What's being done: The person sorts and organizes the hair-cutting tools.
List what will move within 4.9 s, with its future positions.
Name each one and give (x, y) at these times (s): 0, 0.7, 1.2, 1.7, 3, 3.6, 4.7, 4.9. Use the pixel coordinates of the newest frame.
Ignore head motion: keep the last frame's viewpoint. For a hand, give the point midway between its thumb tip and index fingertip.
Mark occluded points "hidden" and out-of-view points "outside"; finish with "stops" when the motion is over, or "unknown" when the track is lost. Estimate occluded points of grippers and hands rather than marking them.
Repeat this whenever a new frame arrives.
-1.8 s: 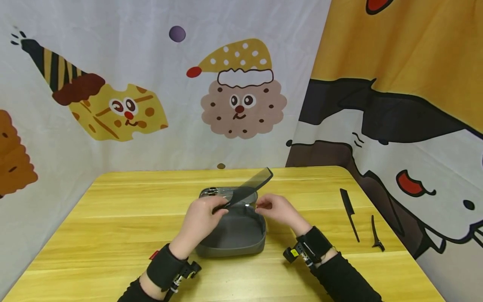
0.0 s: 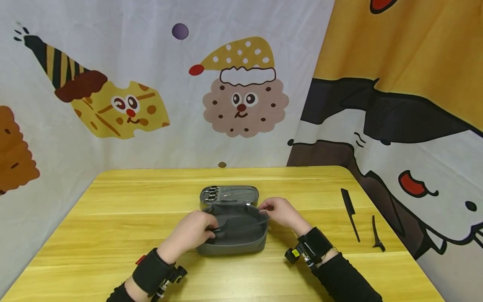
wide black handled comb: (239, 224) (238, 229) (237, 232) (236, 235) stops
left hand: (217, 234) (215, 237) (213, 239) (213, 242) (211, 239) (213, 242) (208, 215) (204, 216)

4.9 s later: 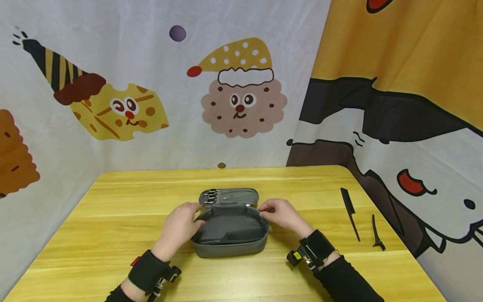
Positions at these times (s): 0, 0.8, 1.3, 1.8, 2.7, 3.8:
black tail comb: (350, 212) (350, 212) (350, 212) (350, 212) (350, 212) (344, 191)
right hand: (261, 214) (278, 199) (311, 191) (334, 192) (348, 202) (350, 198)

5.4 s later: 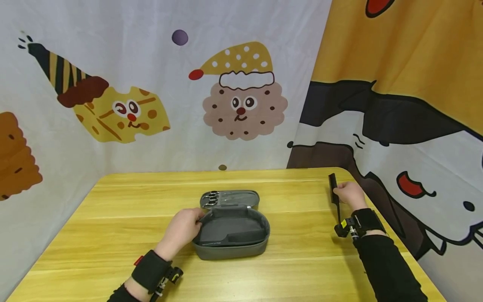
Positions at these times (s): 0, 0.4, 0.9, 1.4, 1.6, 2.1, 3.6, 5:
black tail comb: (337, 200) (320, 193) (305, 186) (293, 183) (287, 182) (267, 182) (246, 189) (237, 194)
left hand: (204, 222) (204, 222) (205, 222) (208, 214) (212, 209) (231, 204) (243, 208) (235, 207)
right hand: (343, 193) (324, 184) (310, 178) (297, 175) (292, 174) (275, 175) (254, 182) (251, 188)

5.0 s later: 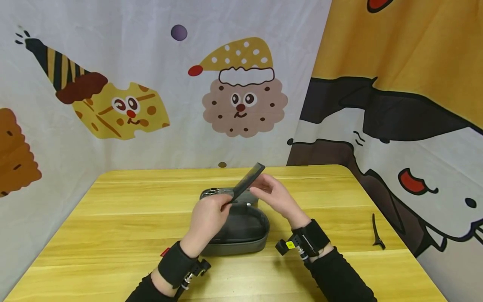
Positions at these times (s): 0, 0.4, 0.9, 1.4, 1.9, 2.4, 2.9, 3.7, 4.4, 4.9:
black tail comb: (236, 192) (234, 197) (233, 203) (232, 209) (232, 214) (231, 221) (232, 225) stops
left hand: (235, 204) (232, 208) (228, 213) (225, 219) (221, 223) (218, 231) (218, 232) (218, 228) (218, 223) (215, 216)
right hand: (251, 185) (257, 194) (260, 204) (260, 212) stops

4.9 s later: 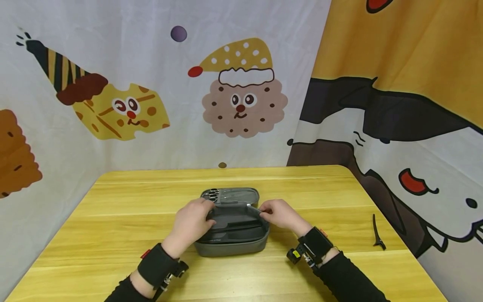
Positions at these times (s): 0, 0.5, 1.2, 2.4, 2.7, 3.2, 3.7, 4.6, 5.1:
left hand: (215, 217) (208, 215) (202, 222) stops
right hand: (261, 216) (261, 215) (261, 215) (272, 207) (290, 203) (322, 201) (350, 203) (377, 218) (377, 229)

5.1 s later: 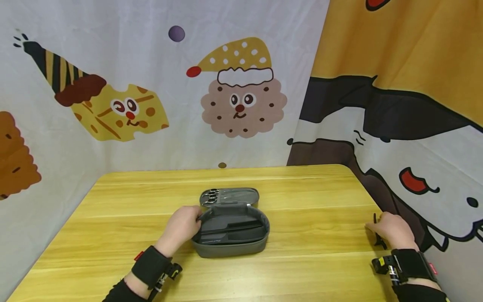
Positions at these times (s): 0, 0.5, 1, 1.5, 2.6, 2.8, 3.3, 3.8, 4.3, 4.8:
black hair clip: (377, 233) (377, 233) (376, 233) (373, 230) (335, 199) (329, 196) (314, 191) (302, 191) (289, 190) (273, 191)
left hand: (200, 223) (200, 223) (201, 223) (200, 222) (201, 222) (200, 223) (200, 222) (201, 222) (211, 207) (232, 201)
right hand: (377, 229) (377, 229) (380, 229) (375, 225) (339, 194) (333, 191) (319, 187) (307, 186) (294, 186) (278, 188)

